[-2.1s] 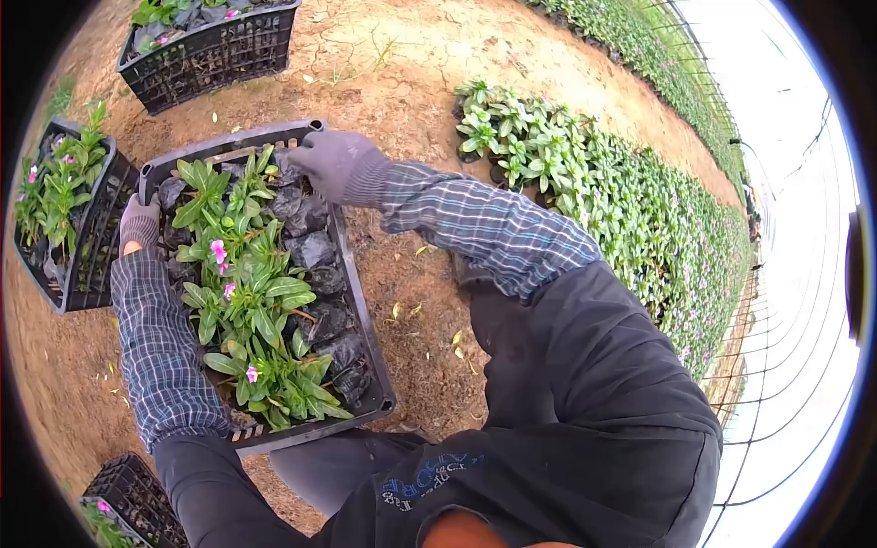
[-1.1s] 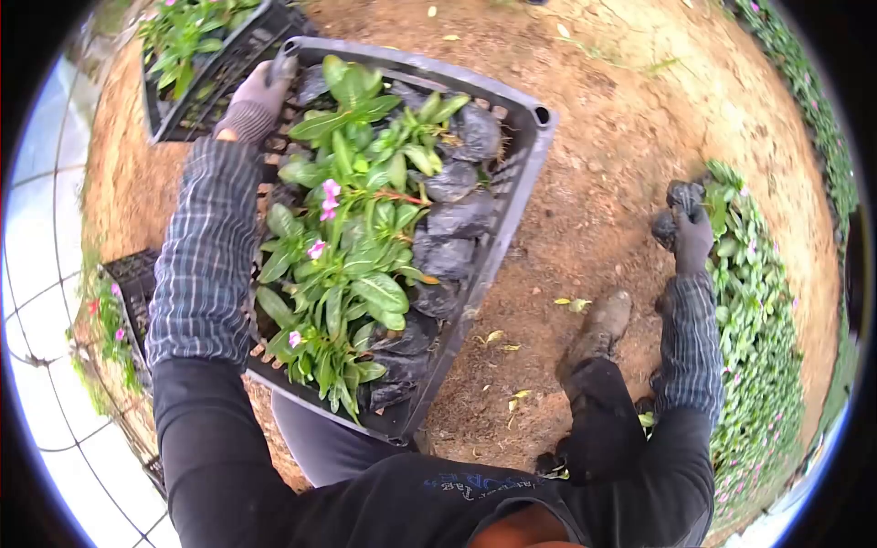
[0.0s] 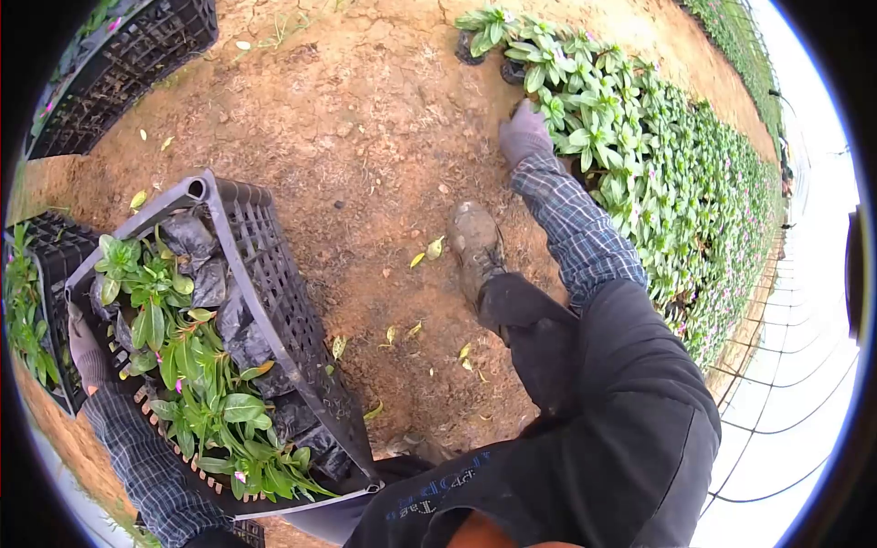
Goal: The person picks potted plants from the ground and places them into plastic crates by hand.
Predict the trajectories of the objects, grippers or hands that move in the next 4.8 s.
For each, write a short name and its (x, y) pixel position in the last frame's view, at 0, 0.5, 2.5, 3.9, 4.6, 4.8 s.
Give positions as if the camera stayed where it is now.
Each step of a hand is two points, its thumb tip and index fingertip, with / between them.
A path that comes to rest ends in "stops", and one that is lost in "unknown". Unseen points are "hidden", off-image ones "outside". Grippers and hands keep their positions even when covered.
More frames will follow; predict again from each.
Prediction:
black plastic crate filled with seedlings: (226, 349) (238, 352) (245, 340) (221, 355) (241, 380) (231, 394)
bunch of seedlings in black bags: (545, 112) (486, 107) hidden hidden hidden hidden
bunch of seedlings in black bags: hidden hidden hidden (570, 104) (415, 134) (229, 453)
left hand: (70, 308)/(77, 305) (77, 306)/(75, 296) (75, 305)/(81, 305) (74, 302)/(72, 300) (77, 318)/(90, 319) (123, 386)/(122, 375)
right hand: (506, 122)/(529, 104) (474, 102)/(483, 97) (433, 74)/(429, 70) (544, 118)/(564, 113) (391, 143)/(394, 127) (230, 486)/(228, 457)

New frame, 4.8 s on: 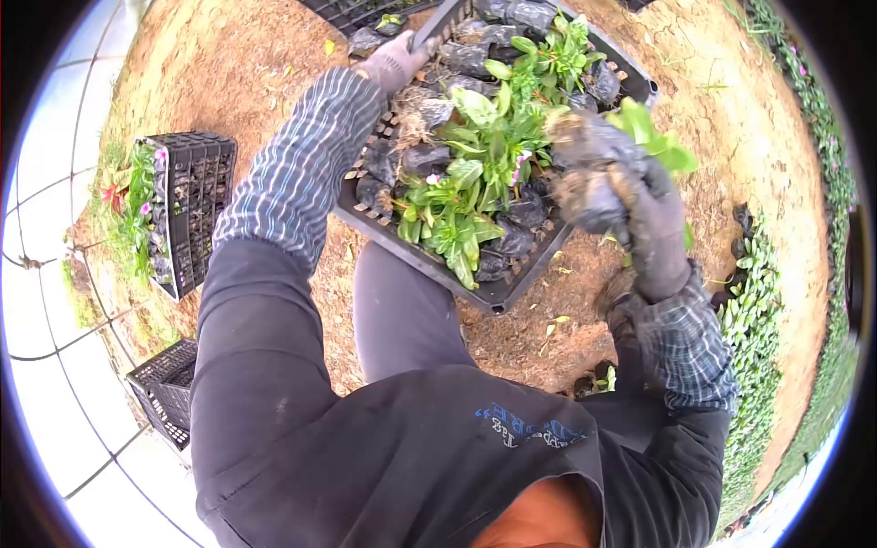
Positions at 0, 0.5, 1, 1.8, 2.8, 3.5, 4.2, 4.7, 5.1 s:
black plastic crate filled with seedlings: (486, 151) (492, 134) (489, 132) (495, 153) (480, 126) (413, 129) (488, 152) (486, 141) (410, 127)
bunch of seedlings in black bags: (610, 164) (446, 178) (458, 208) (458, 208) hidden hidden hidden hidden hidden
bunch of seedlings in black bags: hidden hidden hidden (721, 312) (450, 214) (455, 205) stops
bunch of seedlings in black bags: hidden hidden hidden hidden hidden (748, 257) (742, 154) (506, 147) hidden
left hand: (440, 41)/(422, 38) (429, 56)/(417, 54) (411, 50)/(388, 47) (404, 69)/(378, 64) (382, 70)/(377, 75) (322, 84)/(319, 87) (383, 77)/(362, 81) (386, 75)/(374, 80) (312, 87)/(306, 83)
right hand: (619, 171)/(615, 165) (435, 194)/(438, 181) (705, 274)/(708, 278) (701, 318)/(707, 320) (510, 238)/(503, 216) (735, 249)/(744, 243) (741, 161)/(738, 157) (521, 176)/(532, 164) (741, 212)/(743, 212)

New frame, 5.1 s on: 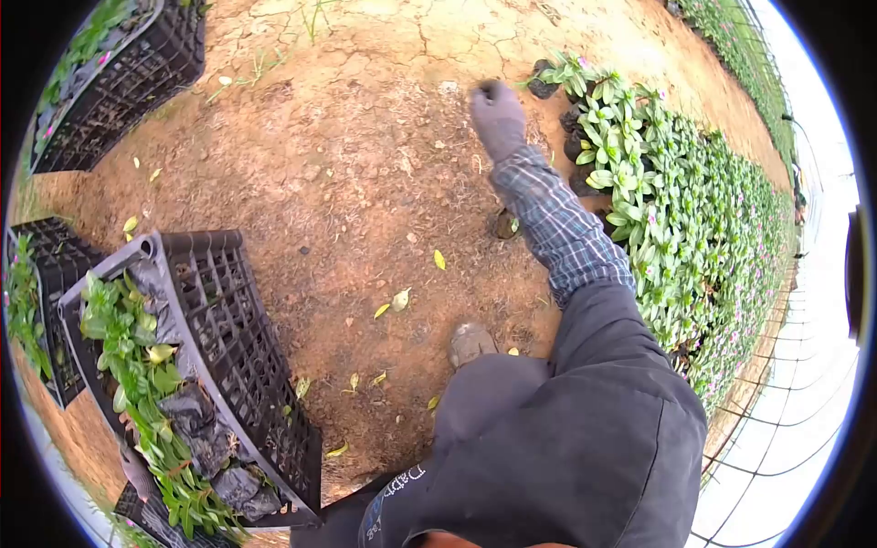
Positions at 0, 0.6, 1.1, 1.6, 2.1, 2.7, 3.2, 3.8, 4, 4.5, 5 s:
black plastic crate filled with seedlings: (192, 384) (190, 400) (213, 380) (197, 405) (192, 380) (199, 387) (193, 393) (192, 382) hidden hidden hidden
bunch of seedlings in black bags: (559, 78) (554, 75) (504, 88) (131, 397) (137, 339) (137, 339) (137, 339) hidden hidden hidden hidden
bunch of seedlings in black bags: hidden hidden hidden hidden hidden (558, 142) (65, 335) hidden hidden hidden hidden
right hand: (474, 93)/(483, 85) (553, 102)/(564, 94) (488, 84)/(499, 82) (136, 388)/(131, 375) (385, 174)/(388, 157) (533, 131)/(542, 135) (87, 347)/(85, 325) (251, 149)/(251, 129) (547, 99)/(561, 90) (596, 106)/(598, 103) (585, 111)/(588, 110)

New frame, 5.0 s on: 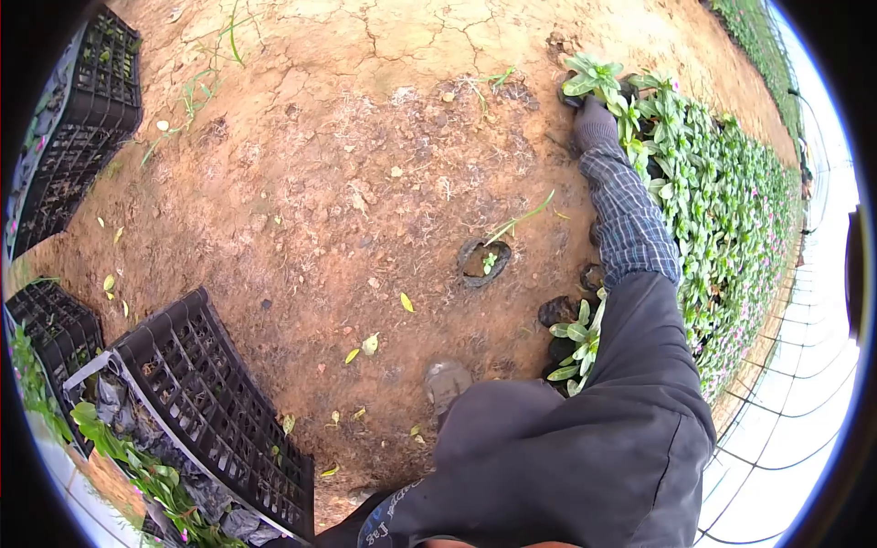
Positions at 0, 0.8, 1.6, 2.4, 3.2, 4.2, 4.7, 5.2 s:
black plastic crate filled with seedlings: hidden (196, 455) (209, 452) (198, 458) (195, 446) (191, 407) (189, 417) (199, 423)
bunch of seedlings in black bags: (586, 85) (125, 539) (132, 529) (156, 490) (157, 476) (170, 464) stops
right hand: (580, 107)/(584, 104) (98, 514)/(89, 496) unknown

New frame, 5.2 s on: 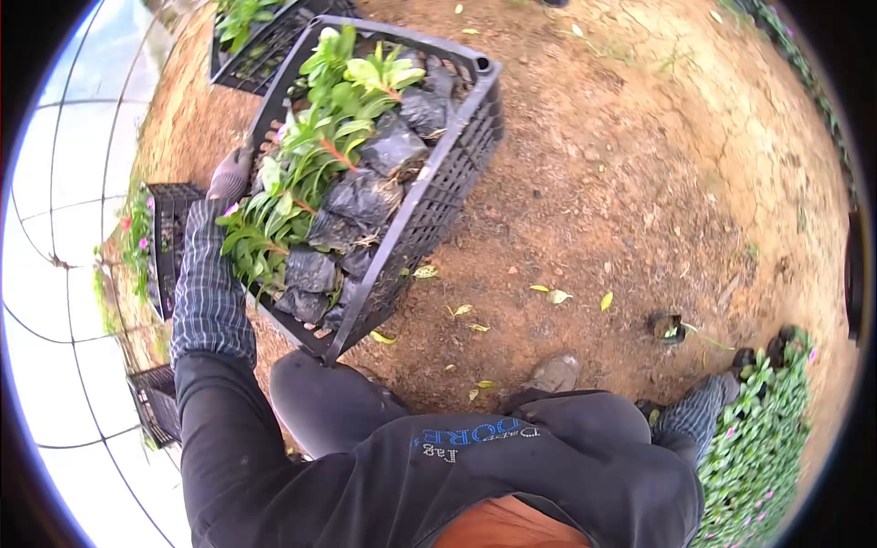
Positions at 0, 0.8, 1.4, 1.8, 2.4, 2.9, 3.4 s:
black plastic crate filled with seedlings: (363, 185) (360, 194) (339, 204) (351, 237) (344, 165) (337, 156) (329, 175)
bunch of seedlings in black bags: (747, 367) (387, 87) (382, 84) hidden hidden hidden hidden
left hand: (249, 144)/(245, 151) (247, 141)/(248, 147) (253, 146)/(251, 146) (252, 151)/(249, 157) (252, 156)/(252, 163) (253, 148)/(256, 159) (209, 265)/(227, 279)
right hand: (733, 370)/(731, 379) (395, 91)/(405, 73) (381, 64)/(385, 48) (438, 65)/(447, 43) (429, 68)/(451, 55) (428, 63)/(443, 51) (410, 65)/(425, 54)

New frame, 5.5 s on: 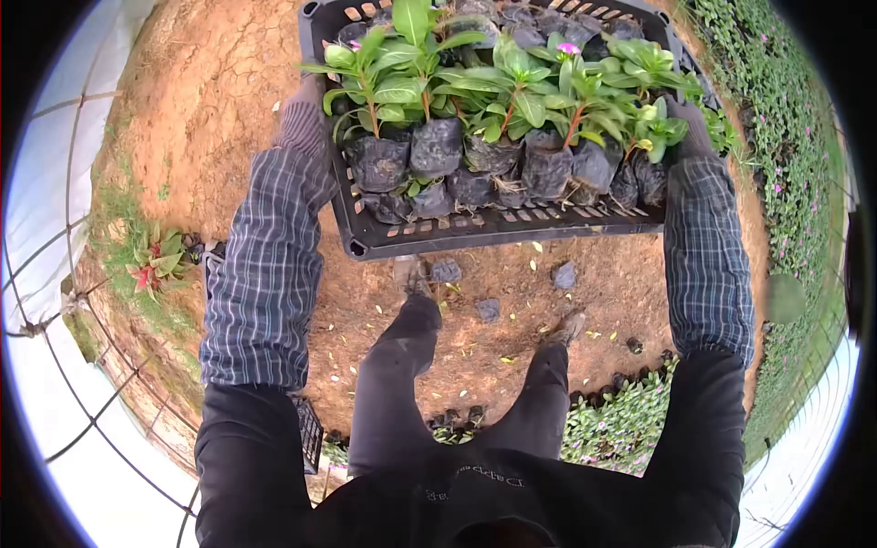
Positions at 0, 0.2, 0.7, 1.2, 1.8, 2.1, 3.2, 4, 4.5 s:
black plastic crate filled with seedlings: (500, 123) (488, 124) (497, 109) (489, 94) stops
empty black plastic crate: (304, 432) (304, 432) (304, 432) (304, 432) (304, 432) (304, 432) (274, 433) (362, 460) (514, 453)
empty black plastic crate: (229, 437) (229, 437) (229, 437) (229, 437) (229, 437) (229, 437) (238, 456) (268, 464) (309, 500)
left hand: (318, 84)/(346, 98) (321, 69)/(346, 84) (329, 77)/(326, 88) (392, 40)/(380, 48) (368, 270)/(348, 297) (427, 352)/(401, 367) (303, 467)/(314, 465) (371, 510)/(380, 510) (482, 504)/(490, 506)
right hand: (651, 107)/(651, 101) (660, 109)/(662, 97) (655, 112)/(661, 120) (609, 392)/(615, 392) (289, 494)/(286, 490) (280, 462)/(271, 456) (248, 459)/(246, 466) (250, 464)/(245, 467) (342, 468)/(340, 467)

